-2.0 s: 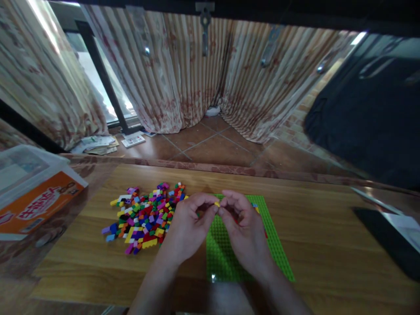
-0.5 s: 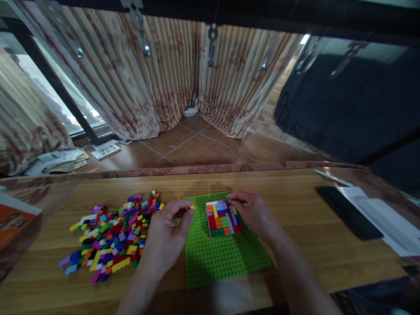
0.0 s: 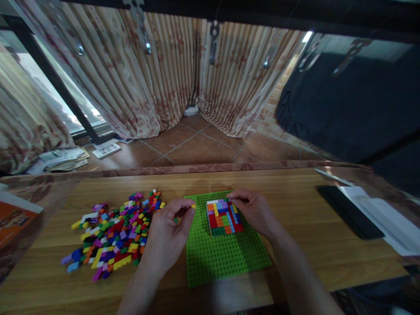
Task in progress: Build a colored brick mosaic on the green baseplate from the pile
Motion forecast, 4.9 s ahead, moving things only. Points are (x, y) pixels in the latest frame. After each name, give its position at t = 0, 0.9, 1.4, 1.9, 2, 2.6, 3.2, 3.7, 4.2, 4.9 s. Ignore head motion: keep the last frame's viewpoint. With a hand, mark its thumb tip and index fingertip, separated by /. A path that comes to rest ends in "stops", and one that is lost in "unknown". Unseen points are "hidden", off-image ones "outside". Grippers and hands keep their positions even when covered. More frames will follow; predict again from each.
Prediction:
small yellow brick: (194, 207) (193, 208) (196, 207) (204, 209) (204, 209) (225, 197) hidden hidden hidden (230, 198)
left hand: (194, 210)/(197, 208) (193, 210)/(197, 210) (197, 211)/(201, 209) (207, 214)/(210, 212) (207, 215)/(209, 212) (207, 214)/(208, 214) (207, 220)/(210, 219) (210, 224)/(213, 220) stops
right hand: (232, 199)/(226, 199) (230, 200)/(228, 187) (230, 198)/(228, 189) (207, 211)/(202, 208) (207, 212)/(201, 209) (228, 198)/(225, 197) (243, 200)/(239, 200) (246, 227)/(243, 227) (243, 201)/(238, 201) (231, 199)/(229, 198)

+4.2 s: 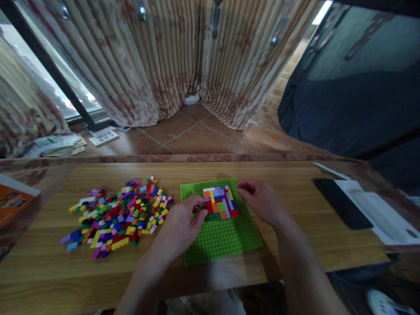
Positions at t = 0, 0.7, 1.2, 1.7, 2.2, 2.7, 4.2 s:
small yellow brick: hidden hidden hidden hidden hidden (167, 214) (230, 188)
left hand: (205, 210)/(209, 208) (204, 212)/(209, 208) (204, 213)/(209, 208) (212, 225)/(208, 205) (190, 213)/(199, 198) (139, 191)/(145, 186) (169, 190)/(173, 190)
right hand: (239, 191)/(235, 190) (228, 188)/(226, 187) (226, 189)/(225, 188) (226, 190)/(225, 189) (228, 180)/(228, 177) (166, 219)/(160, 218) (231, 189)/(228, 188)

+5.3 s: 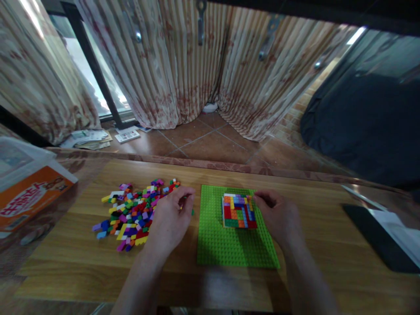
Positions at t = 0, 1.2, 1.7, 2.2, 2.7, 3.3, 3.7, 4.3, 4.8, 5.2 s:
small yellow brick: hidden hidden (186, 209) (187, 211) (187, 213) (199, 201) (200, 200) (259, 194) (246, 199) (245, 199)
left hand: (193, 196)/(197, 196) (189, 196)/(194, 195) (163, 188)/(168, 186) (158, 188)/(164, 185) (161, 189)/(168, 187) (197, 205)/(201, 207) (204, 206)/(205, 211) (204, 200)/(206, 206) (213, 201)/(212, 205) (212, 202)/(211, 205)
right hand: (254, 196)/(252, 197) (245, 194)/(241, 196) (203, 212)/(196, 207) (187, 215)/(180, 207) (186, 215)/(184, 214) (202, 196)/(195, 199) (203, 197)/(199, 200) (258, 194)/(255, 195) (253, 199)/(247, 200) (257, 194)/(252, 193)

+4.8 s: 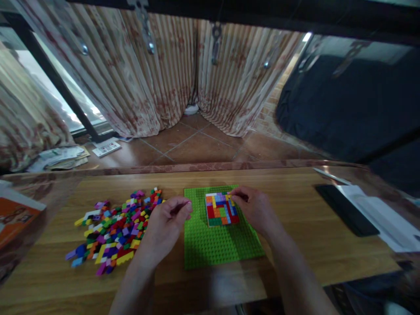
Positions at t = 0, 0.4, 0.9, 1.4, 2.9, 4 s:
small pink brick: hidden hidden (187, 205) (196, 207) hidden hidden
left hand: (193, 205)/(193, 209) (192, 206)/(192, 209) (190, 207)/(192, 210) (199, 208)/(202, 211) (199, 210)/(202, 216) (197, 212)/(201, 215)
right hand: (234, 196)/(229, 197) (237, 190)/(234, 190) (226, 191)/(224, 194) (231, 187)/(227, 191) (231, 200)/(228, 199) (230, 198)/(230, 197)

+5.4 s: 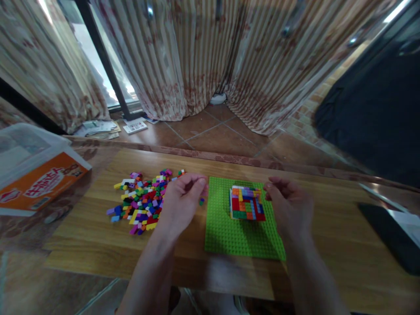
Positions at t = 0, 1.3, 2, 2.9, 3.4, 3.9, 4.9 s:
small pale brick: hidden (177, 217) (268, 190) (261, 195) stops
left hand: (207, 180)/(208, 183) (168, 170)/(170, 172) (178, 170)/(178, 171) (186, 171)/(186, 172) (189, 172)/(188, 173) (202, 180)/(200, 179) (241, 216)/(233, 185)
right hand: (264, 184)/(266, 182) (187, 217)/(183, 221) (270, 191)/(268, 189) (259, 196)/(259, 196) (260, 196)/(260, 195) (258, 195)/(258, 194) (257, 192)/(257, 189)

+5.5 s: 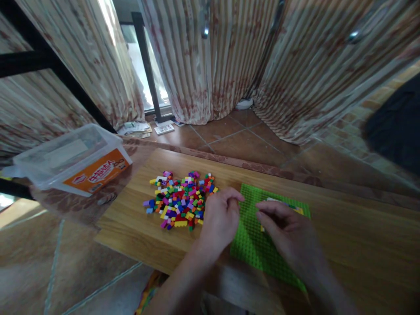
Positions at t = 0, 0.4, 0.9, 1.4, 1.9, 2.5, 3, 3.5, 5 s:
small yellow brick: (218, 222) (217, 222) (253, 216) (294, 209) (280, 209) (280, 207) (279, 210) stops
small pink brick: (214, 219) (214, 219) (214, 219) (214, 219) (214, 219) (214, 219) (214, 219) (214, 219) (285, 211)
left hand: (233, 202)/(247, 205) (208, 193)/(211, 193) (218, 189)/(217, 191) (239, 192)/(237, 194) (239, 194)/(239, 194) (238, 194)/(238, 195) (213, 182)/(211, 182) (210, 181)/(208, 181) (222, 184)/(218, 183)
right hand: (256, 213)/(254, 210) (219, 223)/(215, 225) (263, 211)/(257, 208) (296, 209)/(291, 209) (283, 210)/(280, 209) (280, 210)/(281, 210) (283, 203)/(280, 203) (214, 224)/(213, 223) (289, 210)/(286, 211)

